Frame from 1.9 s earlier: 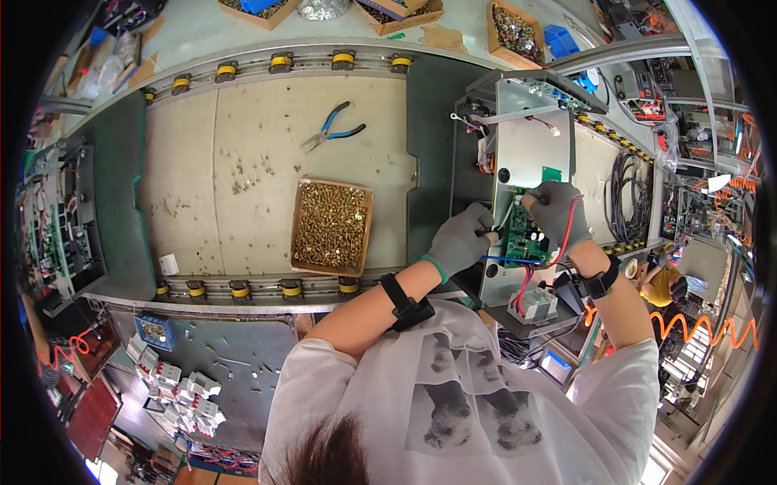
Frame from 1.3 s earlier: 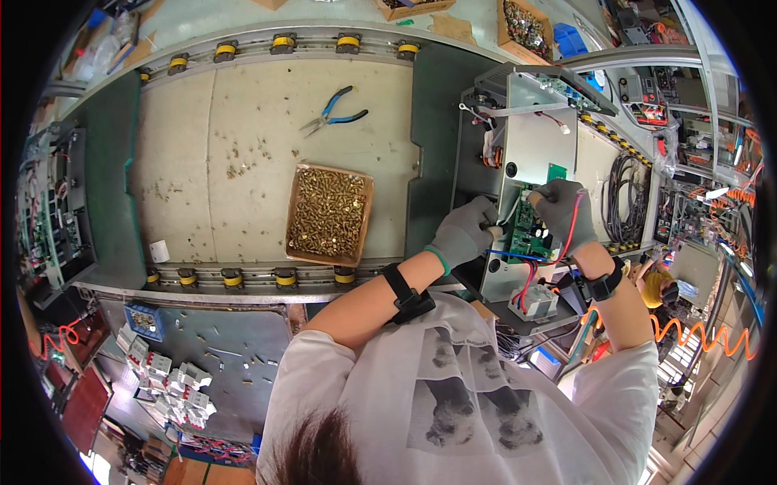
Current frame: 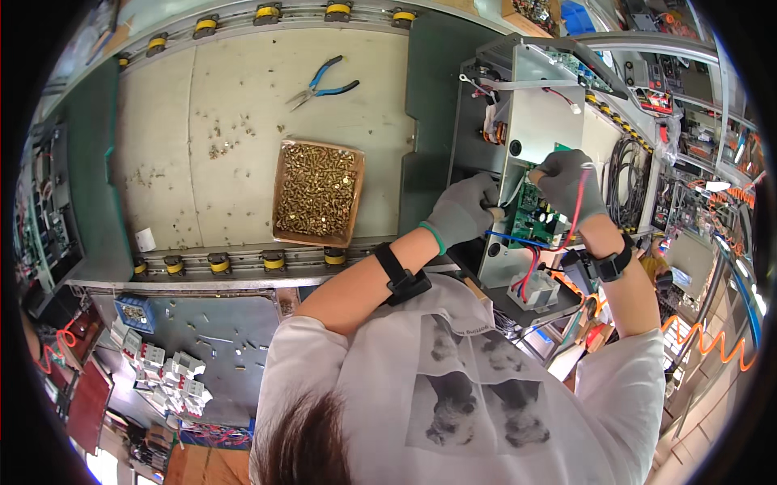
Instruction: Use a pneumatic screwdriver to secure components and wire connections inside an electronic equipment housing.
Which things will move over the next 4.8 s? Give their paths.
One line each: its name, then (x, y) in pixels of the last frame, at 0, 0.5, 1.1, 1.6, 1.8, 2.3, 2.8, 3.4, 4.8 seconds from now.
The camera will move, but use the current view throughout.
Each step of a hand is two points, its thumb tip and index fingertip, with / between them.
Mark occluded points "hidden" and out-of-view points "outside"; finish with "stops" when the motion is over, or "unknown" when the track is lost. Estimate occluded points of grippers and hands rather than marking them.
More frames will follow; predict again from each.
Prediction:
red wire: (577, 212) (561, 210) (506, 289) (549, 234) (548, 228) (536, 225) (530, 223) (500, 235) (507, 227)
blue wire: (520, 240) (520, 240) (474, 295) (562, 225) (558, 221) (538, 219) (495, 235) (494, 229) (498, 234)
left hand: (498, 215)/(489, 200) (505, 210)/(486, 184) (454, 300)/(459, 288) (473, 249)/(474, 228) (482, 251)/(485, 228) (482, 251)/(484, 227) (484, 236)/(485, 221) (464, 231)/(476, 231) (476, 225)/(480, 229)
right hand: (531, 176)/(542, 177) (542, 173)/(537, 146) (529, 307)/(517, 293) (581, 268)/(580, 262) (577, 268)/(572, 260) (551, 270)/(550, 265) (543, 274)/(542, 271) (531, 270)/(533, 264) (535, 267)/(535, 262)

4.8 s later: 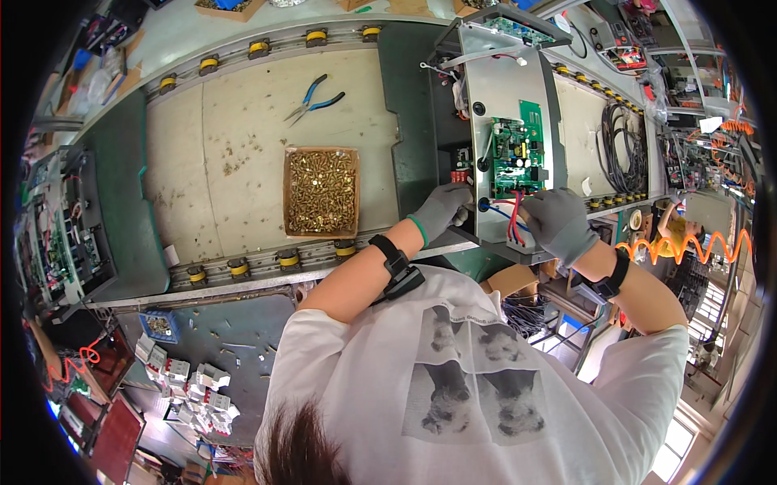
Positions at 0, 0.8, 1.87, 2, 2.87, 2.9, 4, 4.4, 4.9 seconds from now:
red wire: (507, 204) (501, 212) (513, 220) stops
long gray ribbon cable: (482, 55) (482, 55) (482, 55) (482, 55) (489, 61) (488, 58) (467, 19) (469, 26) (490, 65)
left hand: (469, 196)/(473, 198) (470, 201)/(475, 199) (429, 150)/(424, 130) (426, 141)/(421, 120) (476, 76)/(462, 69) (475, 72)/(464, 65) (480, 33)/(484, 28) (485, 41)/(487, 34) (493, 88)/(491, 82)
right hand: (530, 216)/(529, 213) (533, 228)/(531, 218) (525, 248)/(530, 239) (538, 243)/(545, 241) (584, 186)/(584, 185) (580, 169)/(579, 166) (466, 58)/(459, 64) (461, 57)/(458, 58) (497, 84)/(486, 81)

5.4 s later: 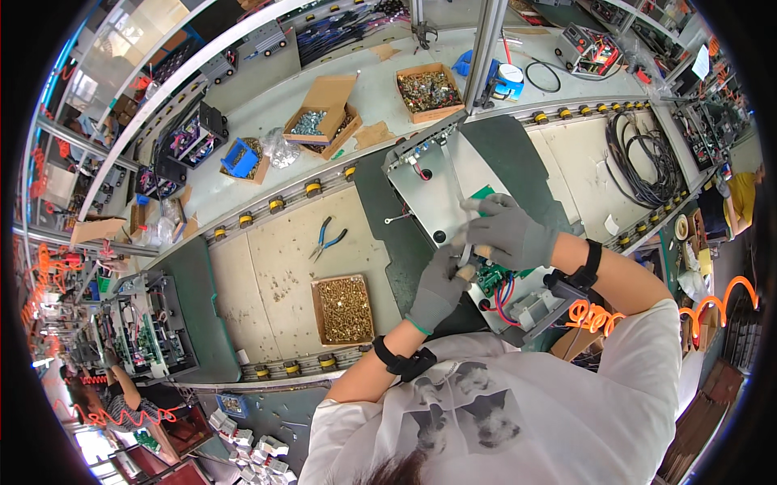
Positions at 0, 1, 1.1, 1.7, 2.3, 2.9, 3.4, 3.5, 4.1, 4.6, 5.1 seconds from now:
long gray ribbon cable: (456, 194) (465, 194) (466, 182) (459, 178) (460, 177) (463, 174) (475, 182) (471, 183) stops
thin red and black wire with white connector: hidden hidden hidden (412, 210) (412, 210) (419, 202) (401, 238) (399, 248) (441, 229) (445, 234) (450, 233)
left hand: (473, 272)/(472, 255) (460, 253)/(460, 235) (449, 246)/(449, 227) (457, 260)/(451, 238) (460, 255)/(455, 234) (415, 207)/(414, 207) (396, 246)/(396, 244) (389, 254)/(389, 252) (449, 237)/(449, 230) (450, 239)/(453, 229) (452, 238)/(457, 227)
right hand: (483, 248)/(463, 232) (484, 245)/(472, 243) (485, 228)/(474, 227) (475, 229)/(465, 226) (474, 224)/(469, 221) (484, 220)/(480, 215) (492, 223)/(484, 220) stops

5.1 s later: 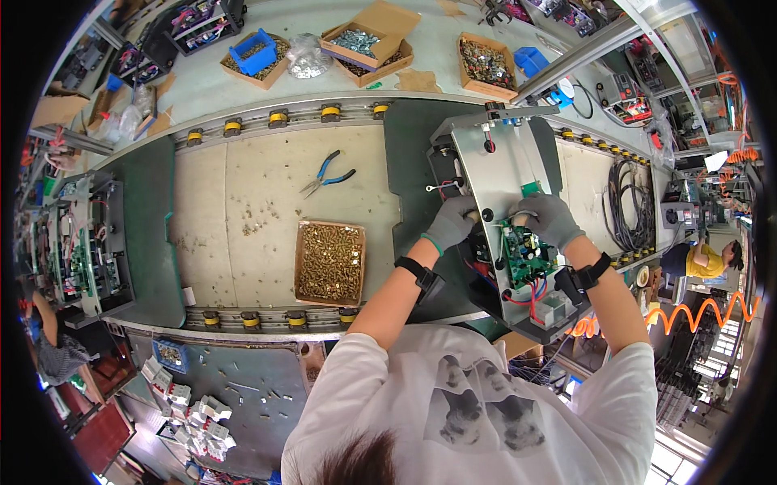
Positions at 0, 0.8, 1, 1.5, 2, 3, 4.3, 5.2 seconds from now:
thin red and black wire with white connector: (474, 211) (473, 213) (474, 215) (482, 215) (505, 207) (504, 216) (518, 214) (512, 215)
left hand: (477, 216)/(485, 207) (475, 217)/(476, 215) (477, 219)/(479, 215) (476, 225)/(480, 209) (452, 223)/(450, 208) (447, 213)/(445, 209) (465, 219)/(457, 222) (523, 257)/(517, 245)
right hand: (525, 220)/(515, 213) (523, 220)/(514, 212) (522, 220)/(515, 212) (515, 217)/(510, 201) (515, 202)/(505, 194) (520, 215)/(511, 210) (551, 225)/(550, 224) (531, 224)/(526, 225)

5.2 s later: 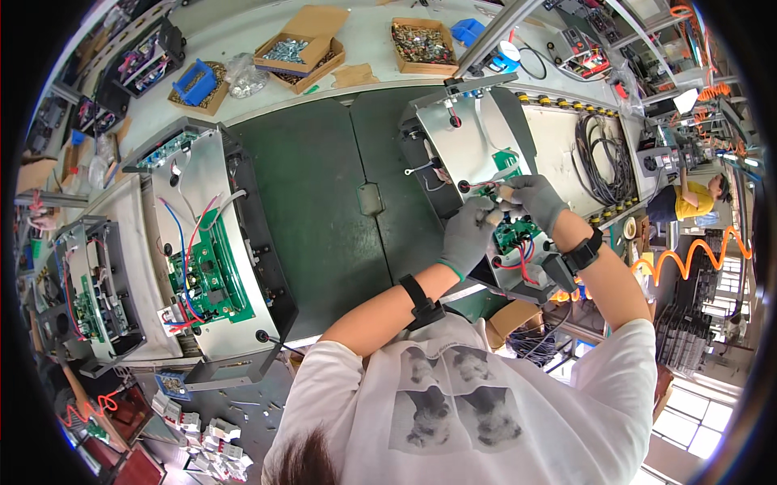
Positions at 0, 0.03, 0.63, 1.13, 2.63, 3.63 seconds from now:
thin red and black wire with white connector: (484, 184) (484, 185) (480, 188) (484, 187) (489, 183) (461, 184)
left hand: (501, 222)/(493, 212) (500, 219)/(492, 211) (491, 215)/(493, 209) (501, 219)/(490, 220) (484, 219)/(479, 216) (459, 246)/(457, 240)
right hand: (503, 189)/(499, 191) (503, 189)/(499, 191) (500, 198)/(503, 194) (500, 198)/(507, 198) (498, 197)/(507, 199) (561, 266)/(574, 245)

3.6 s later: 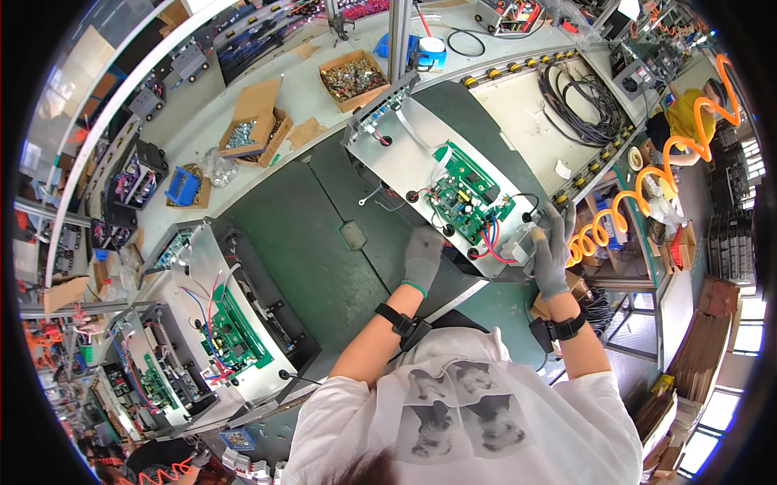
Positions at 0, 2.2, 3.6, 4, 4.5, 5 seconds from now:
metal equipment housing with green circuit board: (443, 184) (438, 190) (493, 152) stops
dark green conveyor pallet: (431, 194) (431, 194) (462, 175) (473, 175) (468, 167) (468, 167)
dark green conveyor pallet: (279, 279) (279, 279) (277, 283) (276, 291) (286, 295) (278, 298)
left hand: (446, 247)/(444, 243) (443, 178)/(443, 176) (394, 276)/(375, 262) (374, 275)/(372, 284) (379, 280)/(376, 283) (370, 288)/(349, 269)
right hand: (539, 232)/(548, 206) (527, 183)/(524, 171) (524, 181)/(528, 176) (540, 172)/(545, 164) (544, 173)/(547, 163) (546, 176)/(547, 167)

